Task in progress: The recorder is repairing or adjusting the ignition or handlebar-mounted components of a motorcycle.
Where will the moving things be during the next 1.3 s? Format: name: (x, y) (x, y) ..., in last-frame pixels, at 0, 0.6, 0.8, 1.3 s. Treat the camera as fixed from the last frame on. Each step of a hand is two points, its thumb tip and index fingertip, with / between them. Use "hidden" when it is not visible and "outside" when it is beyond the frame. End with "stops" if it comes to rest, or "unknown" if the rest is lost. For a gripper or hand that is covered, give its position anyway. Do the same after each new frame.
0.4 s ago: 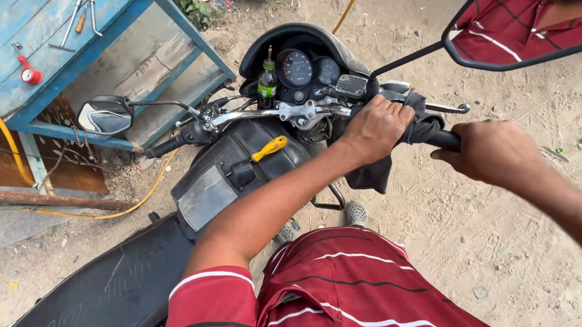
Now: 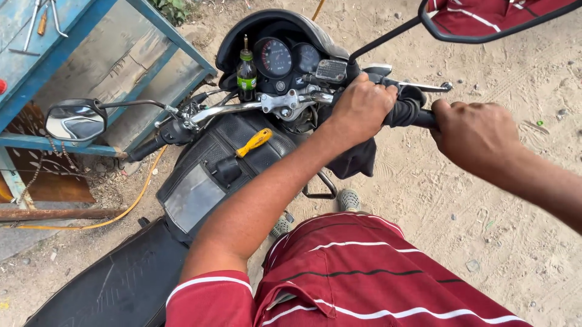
dark gray cloth rag: (373, 136) (317, 164) (328, 158) (268, 145)
black rubber throttle grip: (441, 121) (455, 127) stops
left hand: (383, 100)/(386, 96) (303, 171)/(315, 147) (316, 170)/(318, 153) (241, 308)/(323, 268)
right hand: (432, 130)/(453, 125) (403, 198)/(354, 181) (316, 188)/(315, 176) (283, 184)/(284, 144)

